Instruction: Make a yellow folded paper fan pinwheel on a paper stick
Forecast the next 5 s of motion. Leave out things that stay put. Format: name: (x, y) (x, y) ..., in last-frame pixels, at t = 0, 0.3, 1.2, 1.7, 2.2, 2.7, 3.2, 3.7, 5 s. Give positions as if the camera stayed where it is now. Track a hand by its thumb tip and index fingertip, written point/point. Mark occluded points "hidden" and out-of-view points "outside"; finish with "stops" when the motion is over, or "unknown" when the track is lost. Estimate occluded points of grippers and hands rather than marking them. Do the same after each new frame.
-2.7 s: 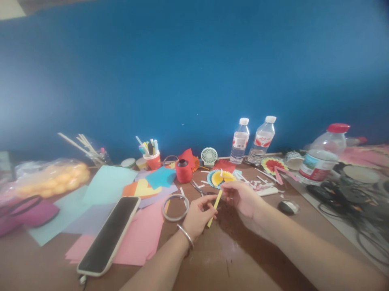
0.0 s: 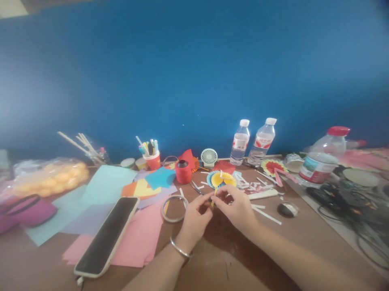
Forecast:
yellow paper stick: (213, 202) (213, 203) (242, 170) (233, 171) (239, 168) (227, 181) (220, 188) (225, 205) (218, 223)
yellow pleated paper fan: (223, 179) (223, 179) (223, 179) (222, 177) (224, 169) (206, 191) (196, 190) (199, 193) (202, 192)
left hand: (211, 209)/(214, 194) (213, 209)/(215, 194) (208, 200)/(207, 197) (208, 202)/(208, 199) (203, 196)/(200, 191) (203, 195)/(201, 186) (196, 194)/(199, 191) (195, 191)/(193, 183) (203, 198)/(200, 184)
right hand: (217, 197)/(218, 198) (216, 193)/(220, 195) (237, 170)/(240, 166) (232, 183)/(233, 171) (236, 176)/(238, 164) (220, 191)/(222, 179) (214, 198)/(218, 182) (218, 192)/(221, 200) (210, 203)/(215, 214)

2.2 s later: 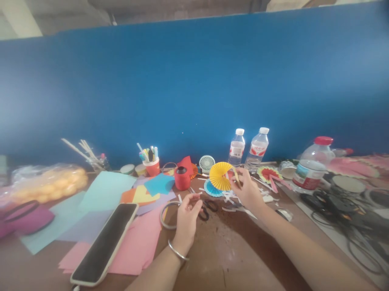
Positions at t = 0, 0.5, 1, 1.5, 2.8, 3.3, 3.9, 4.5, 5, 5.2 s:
yellow paper stick: (236, 175) (224, 187) (218, 193) (223, 210) (215, 228) (216, 229) (212, 204) stops
yellow pleated paper fan: (221, 175) (205, 197) (194, 196) (198, 198) (200, 197) (201, 198) (202, 206) (207, 211) stops
left hand: (201, 202)/(199, 197) (202, 201)/(200, 192) (195, 199)/(197, 197) (194, 197)/(192, 189) (202, 203)/(198, 190) (203, 204)/(201, 193) (194, 196)/(204, 198) (208, 208)/(205, 197) stops
right hand: (233, 182)/(235, 171) (218, 197)/(220, 185) (212, 203)/(216, 188) (216, 197)/(218, 205) (208, 208)/(213, 219) (208, 209)/(213, 219) (217, 206)/(214, 205) (216, 204)/(213, 203) (217, 203)/(214, 204) (216, 204)/(215, 206)

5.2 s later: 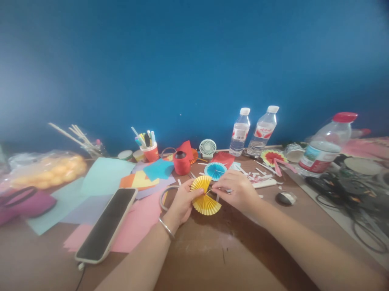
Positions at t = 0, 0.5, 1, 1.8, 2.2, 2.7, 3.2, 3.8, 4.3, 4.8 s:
yellow paper stick: (211, 192) hidden hidden hidden (221, 188) (217, 178) (217, 178) (216, 175) stops
yellow pleated paper fan: (204, 196) (205, 197) (206, 198) (207, 200) (206, 202) (207, 202) (207, 203) (206, 199) stops
left hand: (205, 191)/(204, 181) (207, 192)/(206, 182) (209, 194)/(207, 186) (211, 196)/(209, 188) (210, 197)/(209, 188) (210, 197)/(211, 189) (210, 197)/(210, 189) (208, 193)/(209, 184) (211, 194)/(207, 186) (211, 195)/(207, 187)
right hand: (216, 188)/(214, 191) (215, 190)/(214, 192) (215, 190)/(214, 192) (214, 191)/(212, 191) (216, 188)/(217, 172) (210, 188)/(210, 189) (211, 188)/(212, 191) (211, 187)/(211, 183) (216, 181)/(215, 182) (217, 180)/(216, 180)

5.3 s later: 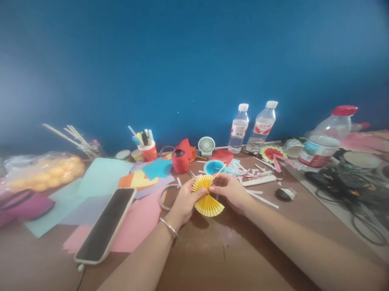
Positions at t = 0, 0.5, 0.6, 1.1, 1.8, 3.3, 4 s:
yellow paper stick: (218, 174) (214, 173) (212, 172) (196, 173) (193, 181) (191, 187) (199, 197)
yellow pleated paper fan: (206, 196) (207, 200) (207, 200) (205, 196) (208, 194) (207, 186) (210, 184)
left hand: (208, 190)/(207, 179) (211, 194)/(209, 181) (211, 193)/(209, 181) (206, 189)/(201, 174) (203, 187)/(202, 183) (202, 186)/(197, 186) (201, 189)/(202, 183)
right hand: (211, 189)/(212, 182) (209, 191)/(214, 188) (210, 190)/(210, 187) (209, 193)/(202, 188) (210, 190)/(209, 186) (209, 187)/(210, 187) (211, 183)/(208, 180)

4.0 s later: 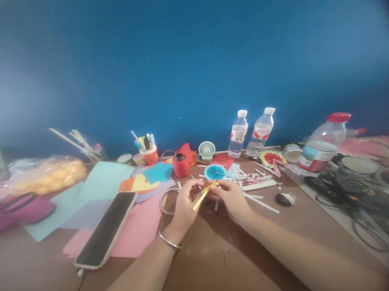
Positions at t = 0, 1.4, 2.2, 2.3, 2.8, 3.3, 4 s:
yellow paper stick: (200, 200) hidden (204, 198) (204, 198) (201, 195) (189, 184) (185, 185)
yellow pleated paper fan: (211, 188) (212, 195) (208, 196) (208, 196) (206, 194) (210, 186) (206, 181)
left hand: (202, 193)/(203, 187) (210, 200)/(211, 201) (209, 200)/(208, 197) (209, 200)/(209, 198) (207, 197)/(207, 190) (204, 191)/(205, 190) (197, 187)/(195, 184)
right hand: (212, 187)/(209, 184) (217, 195)/(215, 194) (215, 195)/(213, 194) (215, 196)/(213, 194) (214, 195)/(212, 193) (209, 193)/(209, 186) (214, 185)/(214, 183)

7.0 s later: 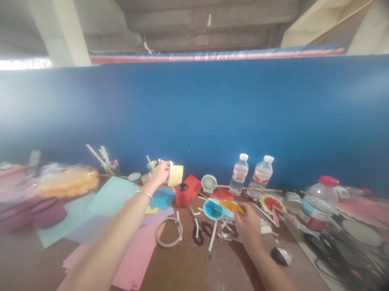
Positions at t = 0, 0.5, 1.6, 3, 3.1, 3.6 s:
yellow paper stick: (211, 199) (223, 200) stops
yellow paper square: (176, 175) (186, 200) (221, 231) (215, 270) stops
thin tape roll: (170, 169) (177, 187) (169, 196) stops
left hand: (171, 171)/(173, 165) (178, 191)/(184, 183) (212, 232)/(212, 224) unknown
right hand: (239, 212)/(239, 205) (204, 218)/(205, 204) (226, 237)/(222, 231) (223, 255)/(216, 257) (223, 256)/(216, 258) (224, 258)/(217, 263)

